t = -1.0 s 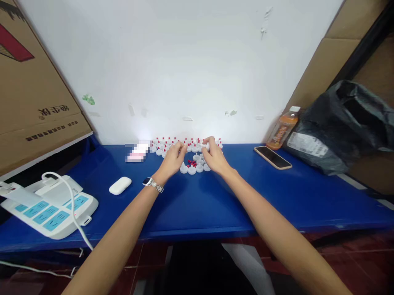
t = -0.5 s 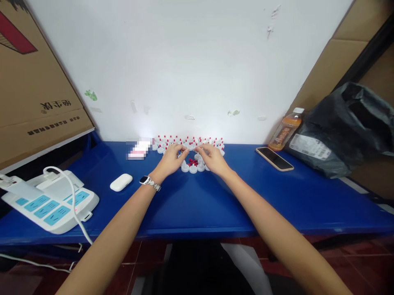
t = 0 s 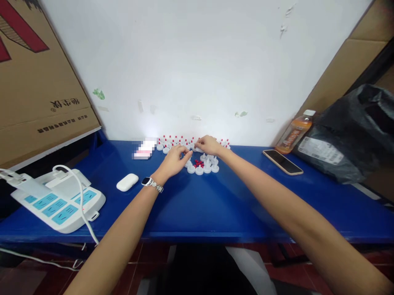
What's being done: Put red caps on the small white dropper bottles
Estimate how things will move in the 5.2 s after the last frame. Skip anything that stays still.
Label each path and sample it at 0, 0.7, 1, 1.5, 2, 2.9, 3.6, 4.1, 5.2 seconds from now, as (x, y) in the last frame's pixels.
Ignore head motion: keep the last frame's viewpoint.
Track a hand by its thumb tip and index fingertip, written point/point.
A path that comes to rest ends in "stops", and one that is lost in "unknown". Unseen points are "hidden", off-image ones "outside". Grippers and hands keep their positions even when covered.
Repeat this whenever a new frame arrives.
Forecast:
small white dropper bottle: hidden hidden (201, 146) (200, 153) (198, 156) (206, 153) (208, 150) (198, 151) hidden
small red cap: hidden hidden (201, 141) (198, 145) (194, 150) hidden hidden hidden hidden
left hand: (192, 152)/(189, 158) (192, 153)/(189, 159) (192, 152)/(191, 159) (206, 160)/(200, 152) (196, 156)/(198, 157) (208, 151)/(203, 160) (204, 159)/(203, 158) (187, 150)/(188, 155) (182, 150)/(183, 156)
right hand: (196, 144)/(196, 149) (203, 146)/(204, 147) (203, 141)/(203, 143) (203, 146)/(204, 150) (198, 150)/(197, 153) (208, 147)/(203, 156) (209, 144)/(206, 149) (197, 147)/(195, 149) (190, 139)/(191, 141)

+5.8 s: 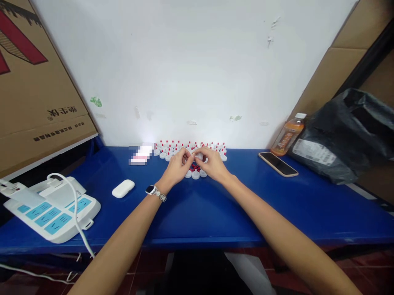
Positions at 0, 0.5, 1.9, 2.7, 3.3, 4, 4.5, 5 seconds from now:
small white dropper bottle: hidden hidden hidden (193, 152) (200, 160) stops
left hand: (195, 155)/(191, 159) (193, 153)/(191, 162) (189, 158)/(188, 161) (187, 159)/(186, 162) (195, 158)/(193, 159) (195, 156)/(193, 164) (194, 149)/(191, 162) (198, 152)/(196, 163)
right hand: (195, 158)/(193, 156) (195, 159)/(191, 158) (201, 149)/(200, 150) (193, 150)/(193, 150) (198, 160)/(197, 161) (197, 158)/(196, 159) (196, 160)/(194, 157) (201, 149)/(201, 158)

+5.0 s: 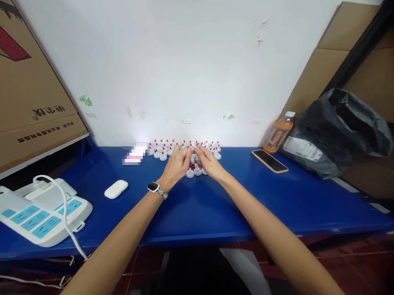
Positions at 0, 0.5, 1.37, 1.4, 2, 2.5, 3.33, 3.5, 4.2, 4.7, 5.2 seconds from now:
small white dropper bottle: (193, 157) (202, 151) (186, 153) (186, 152) hidden hidden hidden hidden hidden hidden hidden
small white dropper bottle: hidden hidden hidden hidden hidden (183, 149) (193, 156) (191, 152) (195, 151) (197, 153) (183, 149)
left hand: (191, 151)/(189, 162) (180, 144)/(181, 157) (189, 156)/(188, 152) (189, 156)/(187, 152) (170, 155)/(170, 157) (174, 155)/(173, 157) (190, 155)/(189, 158) (187, 151)/(187, 155) (174, 142)/(175, 157) (189, 156)/(188, 157) (171, 149)/(174, 154)
right hand: (194, 148)/(194, 156) (197, 152)/(197, 152) (183, 147)/(181, 150) (183, 147)/(182, 149) (188, 150)/(186, 151) (182, 146)/(184, 146) (191, 157)/(187, 155) (190, 154)/(188, 148) (194, 152)/(191, 151) (195, 151)/(196, 151) (181, 145)/(180, 146)

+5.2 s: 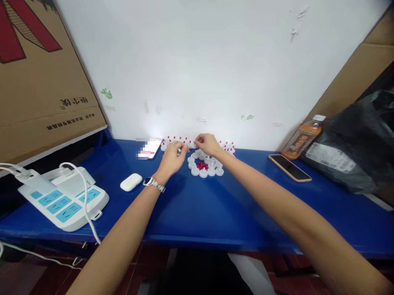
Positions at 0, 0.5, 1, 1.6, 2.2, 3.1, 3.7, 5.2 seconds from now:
small white dropper bottle: hidden (185, 149) (195, 144) (211, 153) (210, 153) (211, 153) (247, 181) (218, 164)
small red cap: hidden hidden (190, 141) (204, 151) hidden hidden hidden hidden
left hand: (187, 146)/(189, 152) (174, 148)/(176, 152) (180, 144)/(181, 148) (207, 151)/(203, 153) (211, 149)/(209, 159) (207, 157)/(206, 159) (220, 166)/(218, 170) (180, 151)/(179, 152)
right hand: (196, 142)/(195, 144) (185, 148)/(188, 147) (190, 143)/(189, 143) (209, 154)/(209, 147) (210, 151)/(208, 152) (214, 144)/(211, 151) (247, 185)/(241, 178) (218, 157)/(216, 158)

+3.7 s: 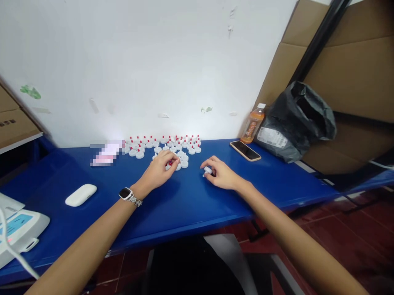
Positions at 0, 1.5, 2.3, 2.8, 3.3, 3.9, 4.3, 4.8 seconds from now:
small white dropper bottle: (207, 170) (181, 160) hidden hidden hidden hidden hidden hidden
small white dropper bottle: hidden hidden (139, 155) (147, 149) (166, 156) (161, 151) (163, 148) (169, 152)
left hand: (179, 161)/(179, 166) (140, 152)/(140, 154) (130, 159)/(132, 159) (139, 148)/(141, 151) (161, 153)/(159, 162) (156, 141)/(158, 155) (158, 140)/(158, 155) (150, 138)/(153, 154)
right hand: (207, 174)/(202, 169) (179, 153)/(179, 154) (136, 155)/(142, 153) (146, 142)/(151, 146) (162, 158)/(162, 154) (159, 155)/(157, 149) (158, 146)/(161, 151) (167, 143)/(171, 152)

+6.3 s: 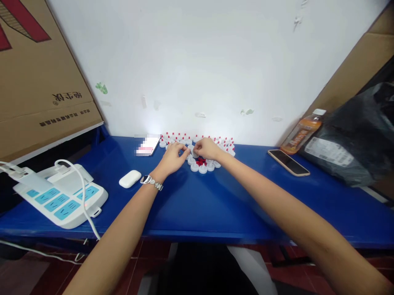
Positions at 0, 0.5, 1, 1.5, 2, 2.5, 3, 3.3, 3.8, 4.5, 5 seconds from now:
small white dropper bottle: hidden hidden (190, 142) (199, 133) (209, 147) (210, 144) (210, 150) (202, 148) (187, 151) hidden hidden
small white dropper bottle: hidden hidden hidden hidden hidden hidden hidden hidden hidden (185, 135) (208, 147)
left hand: (189, 150)/(187, 155) (185, 148)/(184, 153) (180, 153)/(180, 154) (189, 142)/(189, 146) (207, 145)/(203, 151) (190, 129)/(190, 143) (199, 148)/(200, 152) (182, 147)/(184, 153) (174, 155)/(177, 159) (173, 151)/(176, 156) (203, 146)/(199, 152)
right hand: (198, 152)/(194, 154) (194, 148)/(194, 149) (189, 140)/(190, 140) (201, 129)/(199, 130) (206, 150)/(204, 145) (207, 147)/(208, 142) (208, 146)/(209, 147) (200, 144)/(201, 146) (188, 147)/(186, 149) (181, 133)/(182, 134) (203, 150)/(200, 144)

